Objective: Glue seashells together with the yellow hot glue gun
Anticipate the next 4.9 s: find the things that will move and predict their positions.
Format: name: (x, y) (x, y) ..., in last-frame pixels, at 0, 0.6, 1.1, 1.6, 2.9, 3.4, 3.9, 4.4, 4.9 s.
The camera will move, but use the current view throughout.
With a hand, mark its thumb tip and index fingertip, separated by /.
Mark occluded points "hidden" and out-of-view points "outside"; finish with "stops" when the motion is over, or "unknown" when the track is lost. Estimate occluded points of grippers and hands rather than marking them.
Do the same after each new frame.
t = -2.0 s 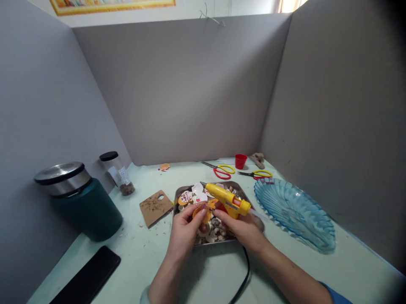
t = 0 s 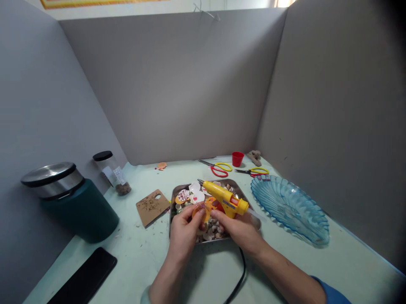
yellow hot glue gun: (226, 198) (227, 196) (226, 196) (226, 196) (222, 202) (220, 204) stops
orange seashell piece: (202, 214) (202, 215) (203, 216) (203, 216) (190, 211) stops
left hand: (206, 209)/(208, 207) (207, 210)/(209, 209) (207, 211)/(209, 212) (207, 210)/(209, 211) (196, 202)/(197, 201) (197, 203)/(196, 203) (197, 203)/(196, 203) (197, 203)/(195, 201) (198, 203)/(196, 205)
right hand: (213, 209)/(213, 209) (212, 209)/(213, 207) (212, 209)/(213, 206) (212, 208)/(213, 206) (213, 214)/(216, 211) (213, 216)/(215, 217) (212, 216)/(207, 208) stops

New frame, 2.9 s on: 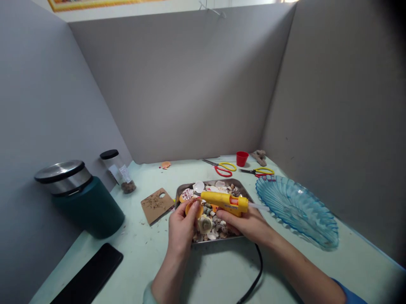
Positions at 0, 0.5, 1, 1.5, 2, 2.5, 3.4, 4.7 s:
orange seashell piece: (194, 209) (194, 209) (194, 208) (193, 209) (194, 208) (194, 208) (200, 212) (207, 214)
left hand: (201, 201)/(201, 200) (201, 202)/(201, 202) (201, 202)/(201, 202) (202, 202)/(200, 200) (203, 202)/(201, 204) (203, 201)/(200, 206) (208, 203)/(207, 204) (212, 209)/(214, 213)
right hand: (218, 213)/(221, 211) (218, 215)/(219, 217) (217, 215)/(212, 207) (217, 215)/(211, 207) (215, 217)/(210, 209) (215, 216)/(210, 209) (214, 213)/(211, 203) (217, 206)/(216, 198)

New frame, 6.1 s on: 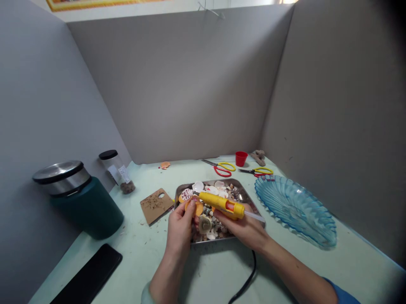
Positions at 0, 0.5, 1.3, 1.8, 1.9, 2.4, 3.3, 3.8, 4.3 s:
yellow hot glue gun: (223, 205) (221, 207) (221, 208) (221, 208) (221, 208) (221, 208) (227, 199) (231, 195) (230, 197)
orange seashell piece: (195, 208) (195, 208) (193, 207) (194, 207) (194, 208) (193, 206) (198, 209) (207, 214) (206, 215)
left hand: (198, 200)/(198, 204) (198, 200)/(198, 204) (196, 199)/(197, 203) (197, 200)/(198, 204) (198, 200)/(199, 204) (196, 199)/(197, 203) (201, 201)/(203, 204) (213, 209)/(214, 208) (211, 209)/(213, 209)
right hand: (215, 213)/(212, 211) (215, 214)/(213, 213) (215, 215)/(213, 215) (215, 214)/(211, 213) (215, 214)/(211, 213) (215, 215)/(214, 217) (216, 209)/(214, 207) (216, 205)/(217, 202) (216, 207)/(213, 197)

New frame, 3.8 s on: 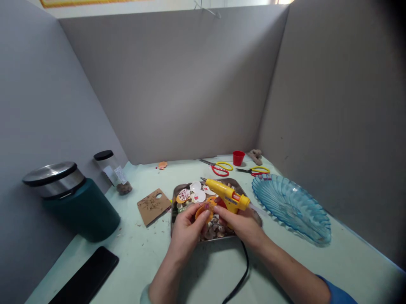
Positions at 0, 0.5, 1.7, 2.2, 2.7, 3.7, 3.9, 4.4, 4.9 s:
yellow hot glue gun: (228, 195) (227, 197) (228, 200) (230, 195) (229, 196) (226, 197) (220, 205) (218, 207) (217, 207)
orange seashell piece: (204, 214) (204, 215) (202, 217) (205, 216) (204, 216) (195, 208) stops
left hand: (210, 209)/(211, 207) (209, 209)/(211, 209) (211, 209)/(209, 211) (213, 210)/(211, 208) (213, 210)/(212, 208) (200, 201)/(199, 200) (197, 200)/(198, 202) stops
right hand: (214, 205)/(214, 202) (213, 207)/(210, 197) (213, 208)/(209, 201) (215, 206)/(215, 203) (214, 207)/(212, 200) (214, 207)/(214, 207) (210, 215)/(205, 207) stops

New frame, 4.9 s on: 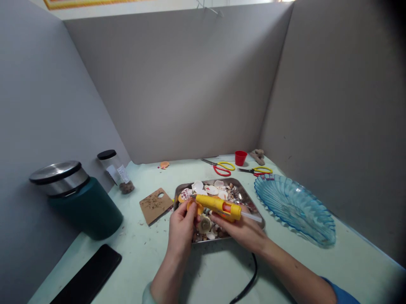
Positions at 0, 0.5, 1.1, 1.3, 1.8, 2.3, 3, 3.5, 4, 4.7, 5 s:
left hand: (198, 200)/(199, 201) (198, 200)/(199, 200) (198, 201)/(199, 201) (198, 199)/(199, 200) (196, 199)/(196, 198) (197, 200)/(198, 201) (191, 199)/(189, 196) (191, 199)/(189, 196) (193, 199)/(192, 197) (198, 200)/(198, 199) (197, 200)/(197, 199)

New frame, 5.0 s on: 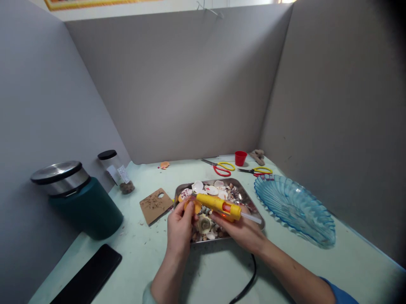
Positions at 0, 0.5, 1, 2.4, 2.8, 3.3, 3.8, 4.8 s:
yellow hot glue gun: (219, 207) (218, 208) (218, 208) (219, 208) (219, 208) (221, 206) (220, 207) (232, 194)
orange seashell piece: (192, 206) (193, 207) (193, 207) (194, 206) (190, 204) (189, 204) (189, 204) (201, 209)
right hand: (212, 215)/(208, 208) (212, 217)/(208, 211) (212, 216)/(209, 210) (213, 215)/(210, 211) (213, 215)/(211, 211) (214, 214)/(212, 213) (214, 214)/(212, 213) (218, 203)/(218, 202)

